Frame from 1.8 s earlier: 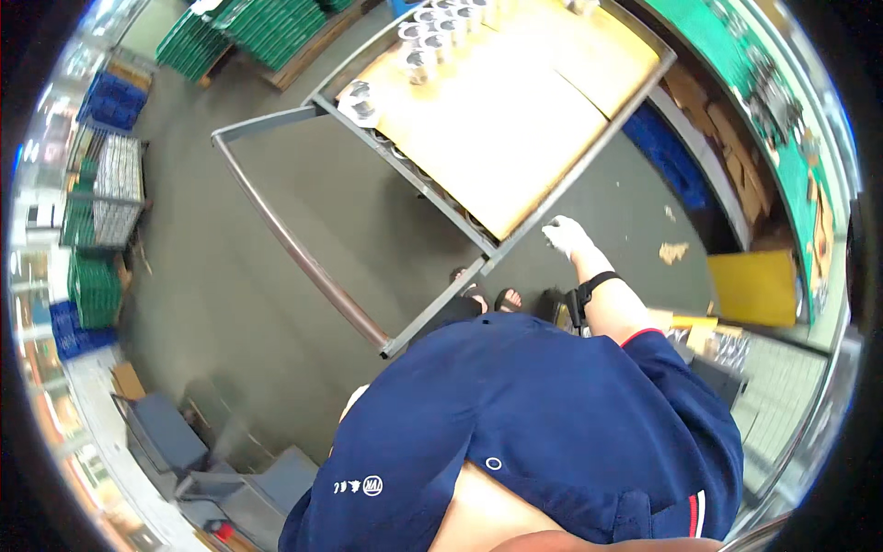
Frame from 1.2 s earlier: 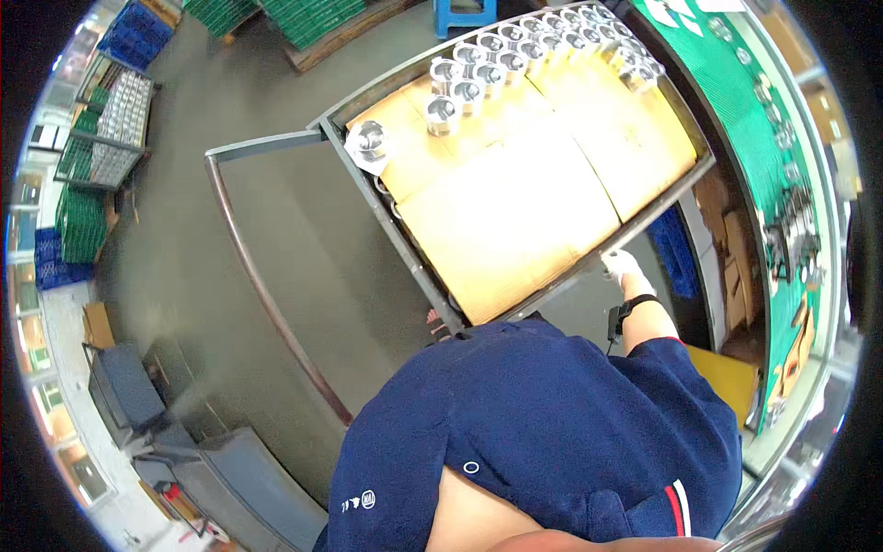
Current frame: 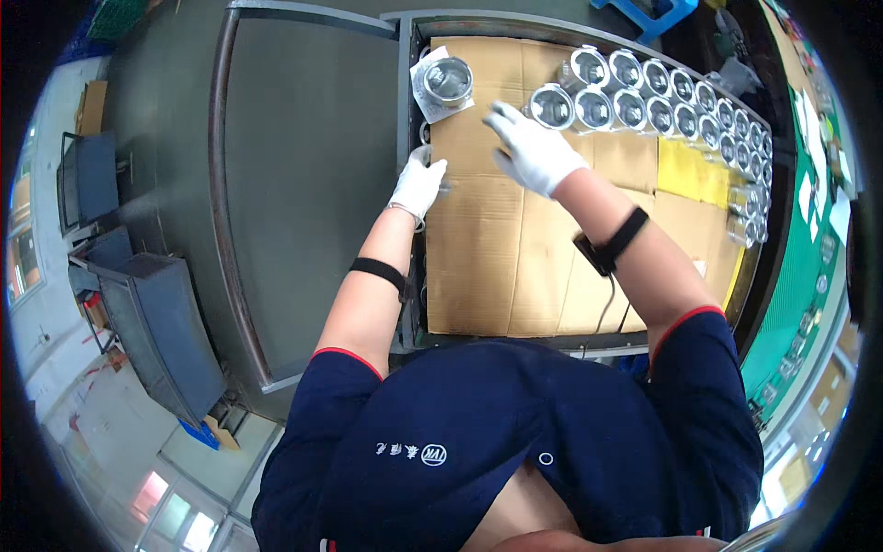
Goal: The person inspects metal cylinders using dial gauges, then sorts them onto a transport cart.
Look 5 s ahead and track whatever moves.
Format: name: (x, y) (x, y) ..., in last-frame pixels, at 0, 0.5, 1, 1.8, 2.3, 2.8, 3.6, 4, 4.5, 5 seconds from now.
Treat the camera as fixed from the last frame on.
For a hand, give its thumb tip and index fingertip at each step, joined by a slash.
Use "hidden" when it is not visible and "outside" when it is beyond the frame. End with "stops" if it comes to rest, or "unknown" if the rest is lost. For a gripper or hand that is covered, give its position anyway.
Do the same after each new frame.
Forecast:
white paper form: (436, 102) (436, 102) (440, 81) (487, 246) (491, 410) (545, 463) (732, 412) (752, 415) (779, 343) (811, 332)
shiny metal piston: (447, 81) (448, 82) (496, 138) (617, 235) stops
left hand: (444, 162)/(435, 150) (441, 122)/(438, 112) (441, 119)/(438, 110) (417, 235)/(439, 180) (425, 393)/(473, 331) (488, 453)/(557, 411) (734, 404)/(742, 367) (736, 422)/(740, 404) (768, 346)/(765, 338) (799, 347)/(791, 342)
right hand: (502, 151)/(496, 125) (459, 100)/(456, 95) (495, 168)/(500, 147) (591, 263)/(606, 239) (571, 379)/(561, 352) (601, 432)/(607, 409) (735, 393)/(741, 377) (746, 412)/(752, 400) (783, 348)/(783, 338) (801, 204)/(790, 204)

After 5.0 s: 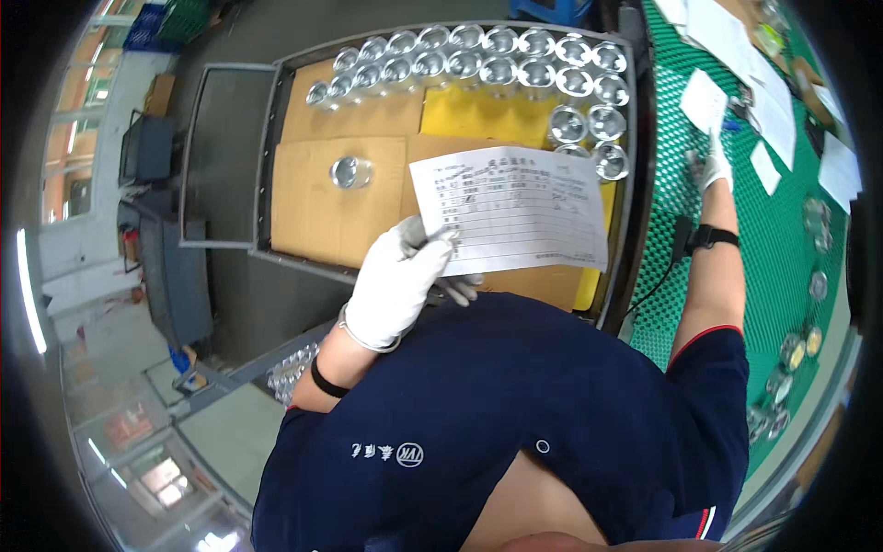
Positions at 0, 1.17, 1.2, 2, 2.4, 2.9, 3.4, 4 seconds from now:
white paper form: (510, 211) (514, 225) (512, 225) (576, 213) (616, 228) (604, 237) stops
white paper form with torn corner: (704, 101) (704, 101) (704, 101) (688, 308) (633, 317) (616, 321) stops
left hand: (449, 233)/(460, 237) (469, 249)/(475, 245) (467, 249)/(472, 246) (532, 231)/(533, 234) (547, 271)/(554, 249) (527, 286)/(541, 261) (533, 286)/(544, 261) (540, 281)/(550, 256)
right hand: (708, 124)/(702, 138) (693, 153)/(693, 159) (692, 145)/(694, 154) (712, 276)/(702, 276) (675, 288)/(676, 291) stops

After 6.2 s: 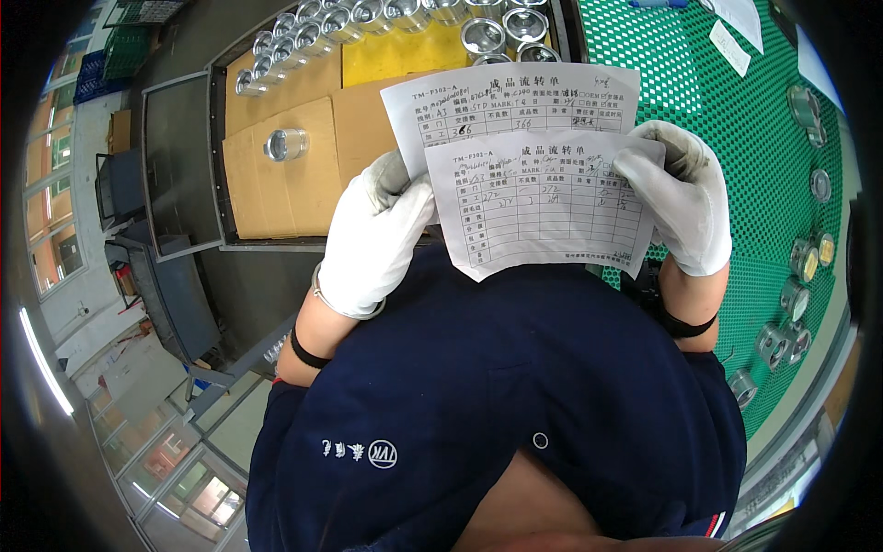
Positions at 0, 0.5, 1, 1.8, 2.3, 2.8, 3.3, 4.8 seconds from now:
white paper form: (512, 108) (513, 108) (513, 113) (509, 113) (510, 97) (538, 59) outside outside
white paper form with torn corner: (538, 203) (539, 201) (542, 206) (543, 210) (550, 184) (586, 127) outside outside
shiny metal piston: hidden hidden (495, 65) (495, 65) (495, 65) (495, 65) (495, 65) (461, 102)
shiny metal piston: (481, 36) (481, 36) (481, 36) (481, 36) (481, 36) (481, 36) hidden (442, 58)
shiny metal piston: (537, 55) (537, 55) (537, 55) (537, 55) (537, 55) (537, 55) (537, 55) (506, 85)
shiny metal piston: (524, 26) (524, 26) (524, 26) (524, 26) (524, 26) (524, 26) (524, 26) (487, 44)
left hand: (429, 176)/(447, 161) (431, 176)/(449, 160) (436, 183)/(452, 165) (434, 186)/(442, 165) (436, 168)/(450, 155) (479, 80)/(486, 89) outside (490, 81)/(481, 74)
right hand: (614, 160)/(613, 156) (615, 158)/(614, 156) (616, 165)/(612, 161) (613, 167)/(611, 165) (615, 147)/(611, 147) (643, 120)/(635, 126) (718, 35)/(712, 34) (663, 108)/(674, 98)

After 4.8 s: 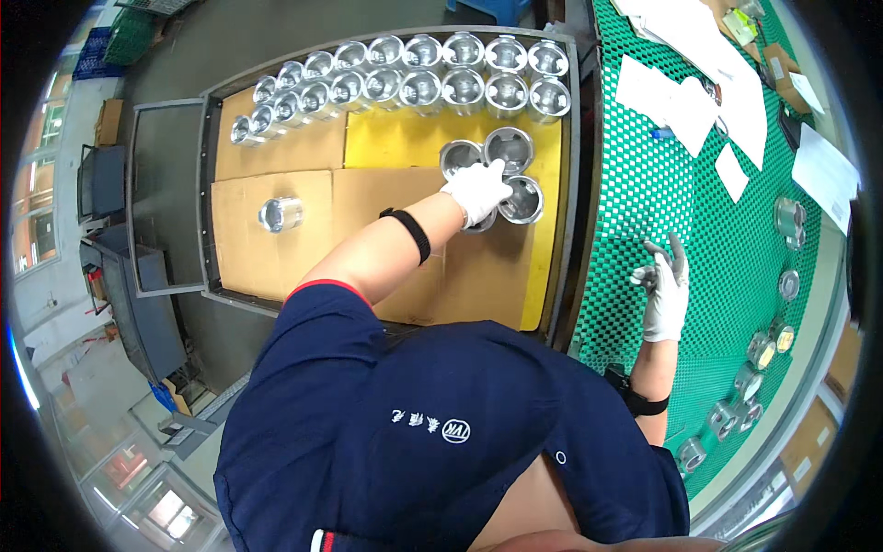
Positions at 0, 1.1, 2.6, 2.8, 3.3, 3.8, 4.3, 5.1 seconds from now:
shiny metal piston: (477, 215) (446, 355) (554, 531) outside (551, 543) (561, 531) stops
shiny metal piston: (462, 159) hidden (610, 384) stops
shiny metal piston: (520, 199) (498, 322) (626, 426) stops
shiny metal piston: (508, 149) (487, 299) (648, 397) stops
left hand: (505, 190)/(496, 178) (456, 316)/(472, 302) (565, 517)/(571, 499) outside/(545, 544) (538, 525)/(568, 538) (545, 526)/(573, 538) stops
right hand: (661, 254)/(672, 235) (498, 520)/(525, 508) (511, 540)/(544, 541) (504, 551)/outside (535, 528)/(568, 541) (525, 515)/(550, 509) (528, 515)/(551, 508) (532, 518)/(553, 513)

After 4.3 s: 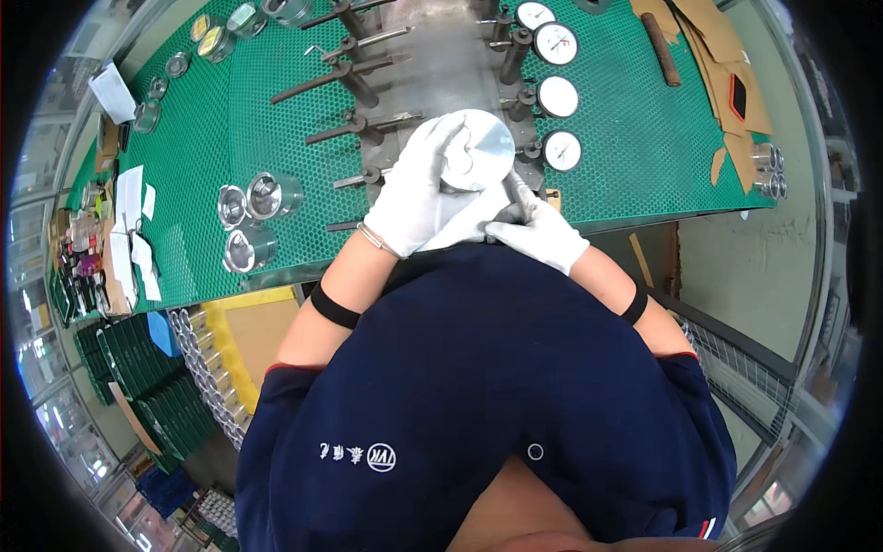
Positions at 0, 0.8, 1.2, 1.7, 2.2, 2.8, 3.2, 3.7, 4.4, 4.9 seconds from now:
shiny metal piston: (473, 152) (472, 148) (670, 110) (605, 82) stops
shiny metal piston: (248, 250) (248, 250) (248, 250) (259, 256) (448, 219) (475, 169) (474, 152) (474, 148) (663, 160) (651, 129)
left hand: (486, 191)/(466, 117) (481, 188)/(461, 119) (285, 168)/(251, 166) (248, 244)/(241, 248) (382, 229)/(395, 213) (483, 207)/(468, 135) (483, 192)/(465, 118) unknown
right hand: (490, 230)/(509, 167) (487, 225)/(509, 163) (662, 134)/(661, 106) (620, 84)/(628, 81) (468, 268)/(461, 142) (498, 234)/(507, 172) (493, 226)/(508, 167) (492, 224)/(507, 166) (642, 162)/(640, 141) (662, 133)/(663, 133)

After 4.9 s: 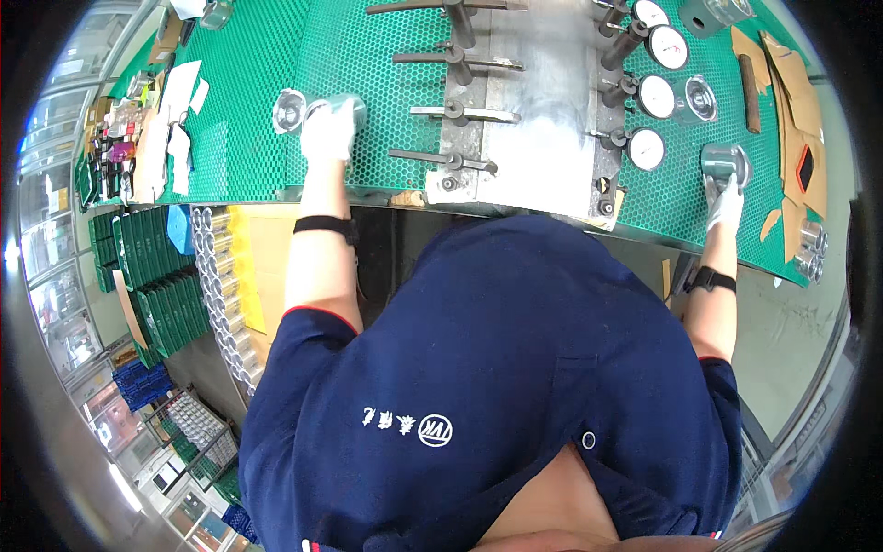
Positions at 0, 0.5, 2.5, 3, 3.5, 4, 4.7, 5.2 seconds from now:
shiny metal piston: (338, 116) (494, 167) (567, 116) (748, 179) (694, 158) stops
shiny metal piston: (290, 112) (290, 112) (290, 112) (306, 111) (308, 153) (531, 184) (568, 125) (569, 117)
left hand: (346, 103)/(327, 106) (404, 177)/(425, 133) (567, 151)/(569, 82) (313, 85)/(286, 76) (309, 144)/(295, 148) (462, 179)/(477, 156) (572, 169)/(576, 88) (574, 164)/(574, 83)
right hand: (732, 173)/(732, 174) (541, 231)/(562, 106) (561, 200)/(579, 149) (754, 192)/(736, 188) (697, 178)/(713, 176) (539, 239)/(587, 106) (560, 203)/(584, 154) (561, 196)/(584, 149)

